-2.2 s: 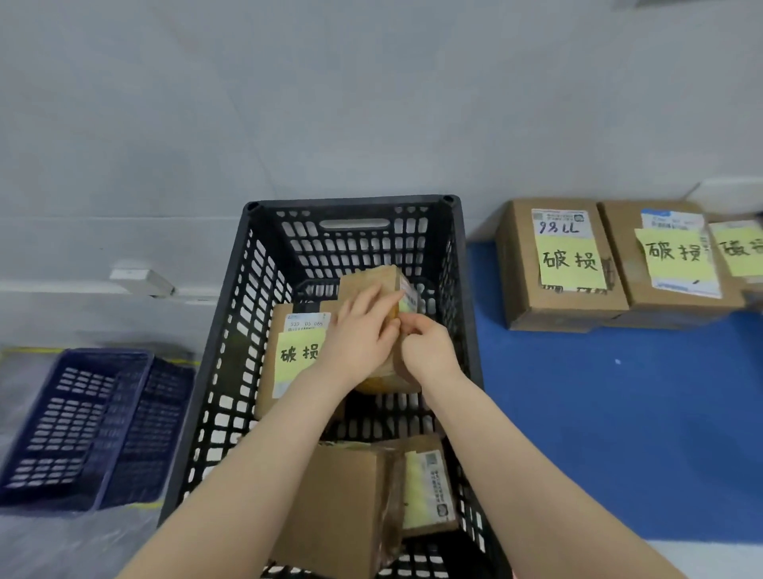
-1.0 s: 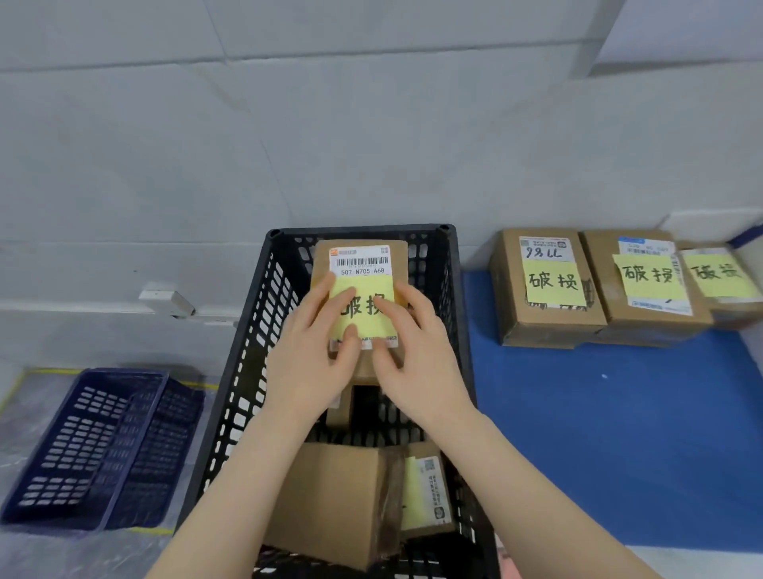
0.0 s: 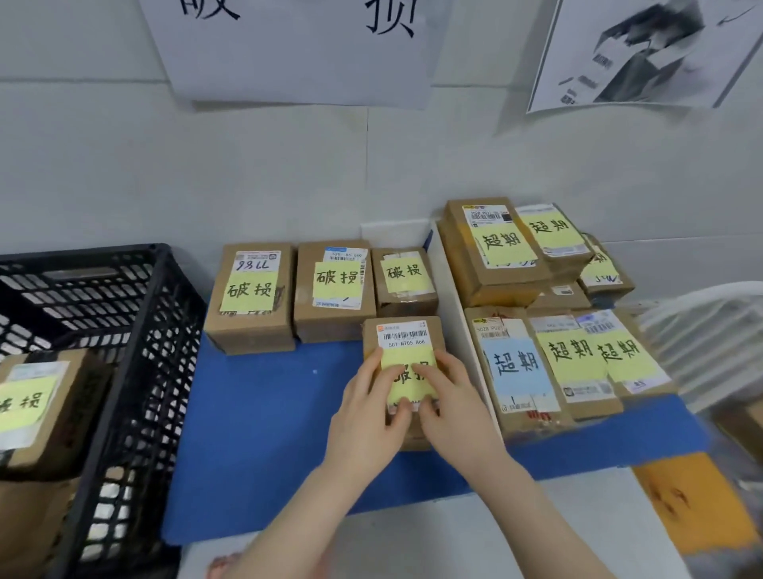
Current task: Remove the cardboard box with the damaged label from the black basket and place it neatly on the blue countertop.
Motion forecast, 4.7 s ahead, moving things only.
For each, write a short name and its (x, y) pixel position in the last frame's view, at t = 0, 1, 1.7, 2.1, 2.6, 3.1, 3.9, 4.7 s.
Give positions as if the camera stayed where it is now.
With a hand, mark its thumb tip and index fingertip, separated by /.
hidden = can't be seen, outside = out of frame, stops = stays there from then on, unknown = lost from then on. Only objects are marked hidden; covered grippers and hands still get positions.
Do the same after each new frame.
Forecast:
cardboard box with orange tape and yellow note: (405, 380) (416, 357) (434, 353) stops
cardboard box with black tape and yellow note: (42, 412) (42, 412) (42, 412) (42, 412) (28, 404) (60, 409) (56, 324) (339, 400)
left hand: (408, 397)/(408, 363) (422, 369)/(422, 336) outside outside outside/(2, 393) (36, 412)/(33, 373) outside (320, 408)/(320, 371)
right hand: (420, 395)/(411, 356) (428, 363)/(426, 322) (125, 419)/(81, 395) outside (24, 433)/(28, 397) (53, 412)/(60, 376) (1, 354)/outside (343, 413)/(336, 370)

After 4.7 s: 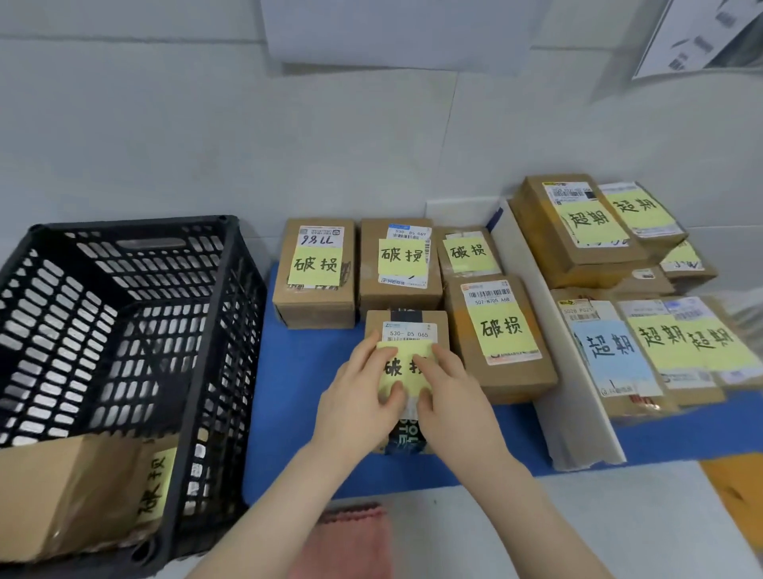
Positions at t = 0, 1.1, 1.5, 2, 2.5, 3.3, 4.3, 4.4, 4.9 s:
cardboard box with black tape and yellow note: (407, 377) (439, 360) stops
long narrow cardboard box with yellow note: (66, 495) (66, 495) (15, 495) (66, 421) (137, 381) (137, 383) (139, 364) (141, 365) (115, 377)
left hand: (400, 383)/(397, 346) outside/(1, 401) (2, 502)/(37, 456) (68, 389)/(102, 371) (71, 415)/(77, 369) (96, 349)/(100, 323) (98, 386)/(74, 341) (106, 388)/(76, 339) (59, 381)/(63, 379)
right hand: (424, 389)/(413, 346) (194, 388)/(157, 366) (53, 500)/(40, 475) (56, 427)/(73, 394) (179, 357)/(189, 346) (170, 380)/(174, 353) (179, 371)/(208, 331) (183, 378)/(204, 336) (168, 345)/(178, 350)

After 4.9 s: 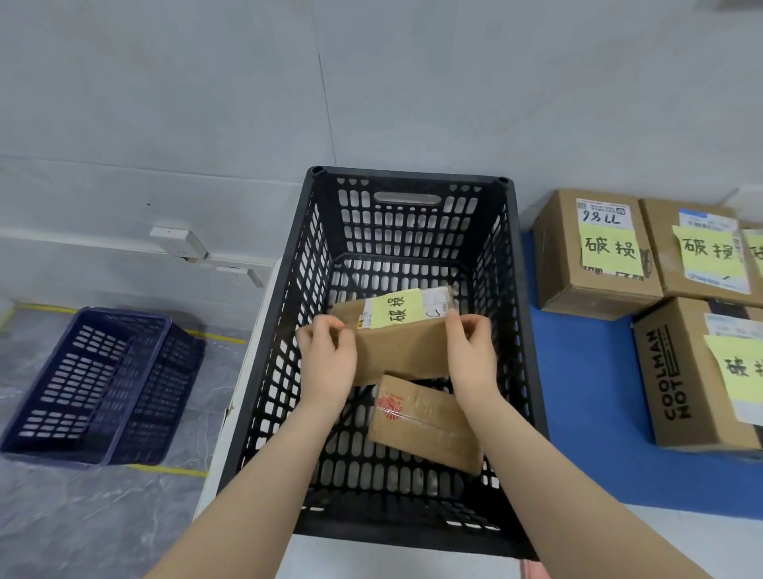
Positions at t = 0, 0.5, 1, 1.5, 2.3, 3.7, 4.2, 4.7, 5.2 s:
long narrow cardboard box with yellow note: (396, 334) (404, 338) (395, 334) (390, 329) (740, 341) (661, 383) stops
small cardboard box with red stamp and yellow note: (426, 424) (426, 424) (426, 424) (426, 424) (426, 424) (397, 423) (414, 392) (414, 370) (413, 342)
left hand: (343, 329)/(344, 327) (363, 333)/(353, 293) (386, 338)/(357, 300) (394, 343)/(376, 300) (736, 394)/outside (376, 441)/(390, 397) (360, 410)/(382, 355) (376, 386)/(364, 348) (379, 315)/(377, 319)
right hand: (454, 311)/(454, 317) (448, 348)/(469, 318) (432, 334)/(443, 326) (414, 346)/(405, 306) (757, 412)/outside (462, 435)/(419, 412) (443, 382)/(410, 364) (445, 361)/(440, 340) (449, 323)/(443, 324)

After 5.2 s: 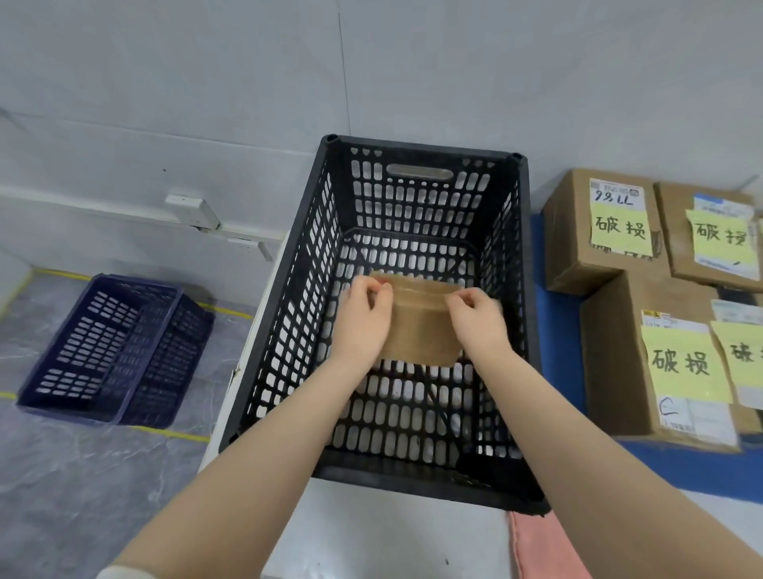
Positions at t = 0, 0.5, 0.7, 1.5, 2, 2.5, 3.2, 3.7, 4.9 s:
small cardboard box with red stamp and yellow note: (417, 320) (410, 334) (412, 348) (401, 339) (403, 348) (400, 361) (492, 265) outside outside
left hand: (385, 283)/(383, 288) (390, 318)/(368, 284) (386, 312)/(373, 310) (385, 356)/(383, 319) (384, 366)/(376, 324) (387, 384)/(389, 322) (481, 326)/(490, 210) outside outside
right hand: (453, 295)/(448, 297) (439, 330)/(450, 295) (440, 326)/(446, 312) (437, 361)/(431, 328) (431, 343)/(420, 314) (423, 383)/(414, 332) (517, 318)/(552, 226) outside outside

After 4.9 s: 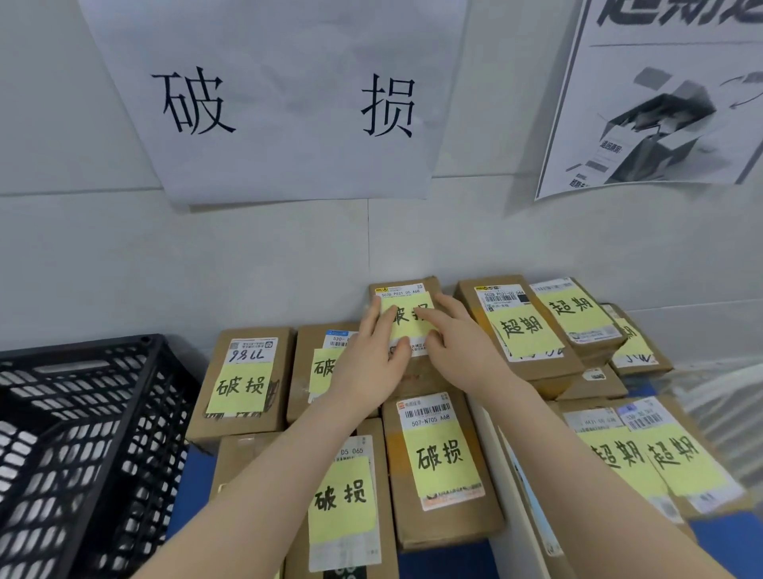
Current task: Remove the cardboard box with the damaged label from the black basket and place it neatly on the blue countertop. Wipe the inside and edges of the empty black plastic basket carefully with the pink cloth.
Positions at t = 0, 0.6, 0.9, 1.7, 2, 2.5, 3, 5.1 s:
small cardboard box with red stamp and yellow note: (405, 322) (412, 323) (412, 332) (412, 342) (418, 342) (427, 328) stops
black plastic basket: (78, 460) (78, 460) (78, 460) (78, 460) (78, 460) (78, 460) outside outside
left hand: (407, 336)/(396, 302) (408, 343)/(404, 304) (409, 363)/(407, 319) (411, 362)/(406, 328) (404, 370)/(402, 333) (217, 436)/(220, 376) outside outside
right hand: (431, 331)/(416, 304) (436, 337)/(422, 303) (437, 361)/(421, 316) (423, 364)/(419, 327) (430, 362)/(421, 326) (281, 440)/(264, 397) outside/(48, 537) outside

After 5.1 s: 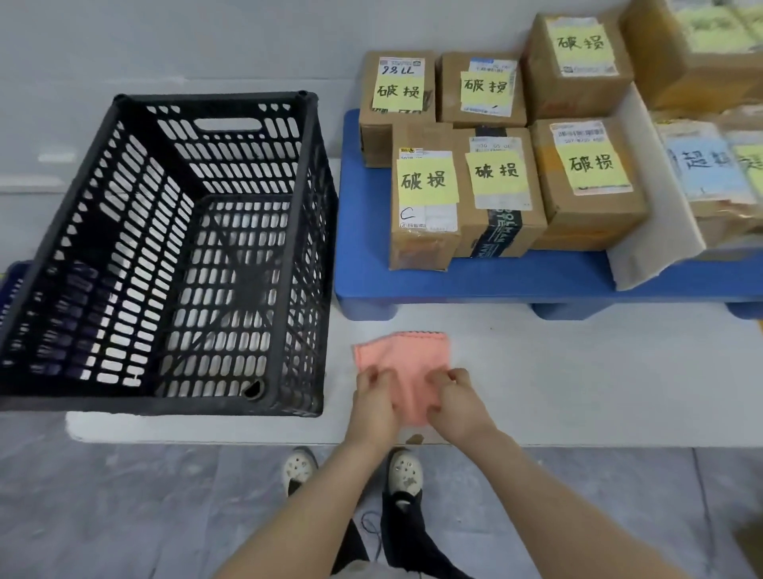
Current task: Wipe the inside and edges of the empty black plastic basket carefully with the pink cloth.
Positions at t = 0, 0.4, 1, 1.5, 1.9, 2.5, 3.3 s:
pink cloth: (404, 372) (428, 342) (272, 214) (120, 9) (167, 122) (208, 97) (283, 105)
black plastic basket: (191, 257) (191, 257) (191, 257) (221, 249) (221, 235) (234, 237) (226, 235)
left hand: (391, 396)/(394, 371) (393, 391)/(415, 342) (151, 223)/(155, 174) (84, 259)/(42, 180) (88, 256)/(33, 178) (84, 269)/(79, 193) (89, 250)/(39, 176)
right hand: (438, 410)/(428, 374) (465, 382)/(451, 324) (265, 223)/(254, 205) (122, 77)/outside (152, 121)/(108, 82) (171, 109)/(164, 67) (241, 117)/(247, 67)

